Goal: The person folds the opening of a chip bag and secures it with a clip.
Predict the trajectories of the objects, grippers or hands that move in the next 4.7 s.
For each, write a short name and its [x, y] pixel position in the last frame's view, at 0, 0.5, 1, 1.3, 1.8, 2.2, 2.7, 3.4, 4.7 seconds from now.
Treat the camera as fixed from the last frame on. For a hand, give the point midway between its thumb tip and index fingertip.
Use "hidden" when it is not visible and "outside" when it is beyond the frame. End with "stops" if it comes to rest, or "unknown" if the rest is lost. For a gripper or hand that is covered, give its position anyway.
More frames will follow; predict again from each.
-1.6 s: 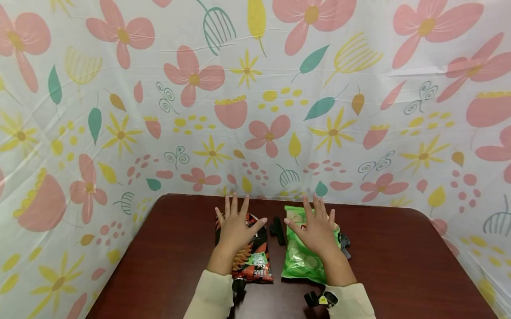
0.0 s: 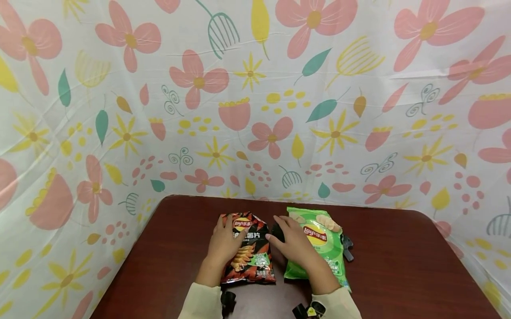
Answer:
black and red chip bag: [248, 249] [248, 249] [247, 248] [246, 248] [246, 245] [245, 238] [248, 229] [250, 226] [251, 226]
left hand: [247, 222] [242, 225] [240, 224] [240, 223] [242, 221] [242, 216] [244, 210] [248, 208] [245, 201]
right hand: [279, 226] [270, 235] [267, 240] [268, 241] [268, 236] [269, 229] [277, 220] [282, 214] [283, 213]

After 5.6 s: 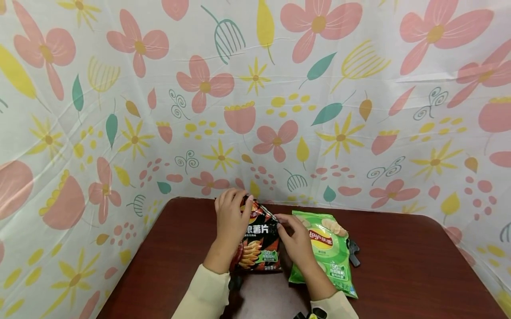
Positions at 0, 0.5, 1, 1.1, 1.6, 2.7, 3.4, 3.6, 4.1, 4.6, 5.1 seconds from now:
black and red chip bag: [253, 235] [253, 236] [253, 237] [253, 237] [252, 240] [251, 244] stops
left hand: [260, 196] [261, 199] [260, 201] [260, 201] [260, 204] [255, 206] stops
right hand: [283, 220] [282, 221] [283, 221] [282, 221] [281, 223] [283, 221] [286, 228] [285, 230] [285, 234] stops

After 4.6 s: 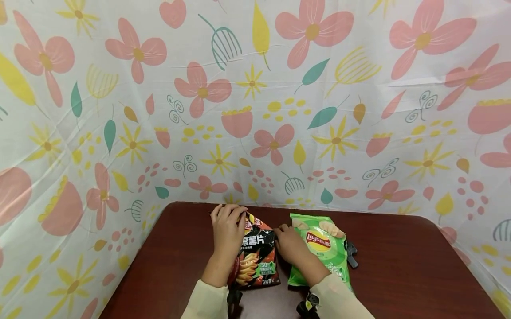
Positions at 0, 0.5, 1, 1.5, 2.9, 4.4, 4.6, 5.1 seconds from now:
right hand: [283, 236] [285, 237] [283, 236] [284, 236] [286, 225] stops

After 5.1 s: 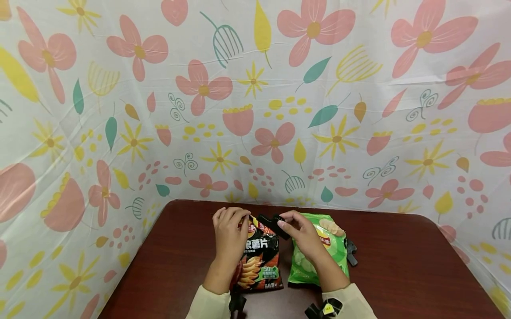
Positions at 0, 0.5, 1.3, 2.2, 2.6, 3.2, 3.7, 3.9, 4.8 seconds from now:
left hand: [258, 214] [259, 214] [261, 214] [254, 210] [245, 209] [240, 206] [241, 208] [242, 209] [248, 211]
right hand: [287, 220] [287, 219] [284, 220] [283, 220] [285, 219] [290, 220] [291, 219] [292, 219] [298, 218]

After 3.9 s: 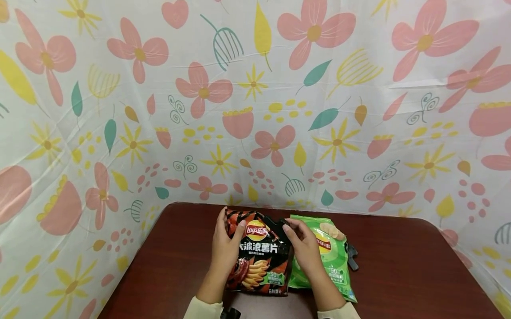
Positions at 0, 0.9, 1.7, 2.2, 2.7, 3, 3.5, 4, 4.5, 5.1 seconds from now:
black and red chip bag: [258, 253] [260, 249] [255, 246] [249, 244] [249, 248] [248, 247] [246, 248] stops
black bag clip: [278, 229] [283, 227] [276, 219] [267, 216] [263, 220] [261, 220] [260, 223] stops
left hand: [242, 212] [248, 215] [245, 216] [238, 215] [233, 221] [235, 224] stops
right hand: [292, 223] [298, 222] [292, 223] [285, 233] [281, 237] [278, 239] [274, 243] [271, 245] [270, 246] [273, 243]

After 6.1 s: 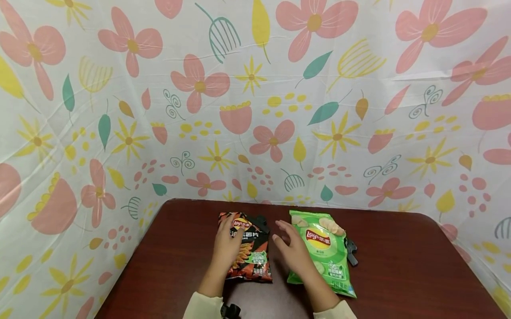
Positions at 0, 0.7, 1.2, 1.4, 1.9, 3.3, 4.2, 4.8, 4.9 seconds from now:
left hand: [247, 219] [260, 222] [270, 227] [274, 228] [284, 233] [300, 246] [301, 252] [304, 256] [305, 256]
right hand: [282, 227] [294, 222] [304, 220] [307, 218] [311, 216] [332, 223] [342, 225] stops

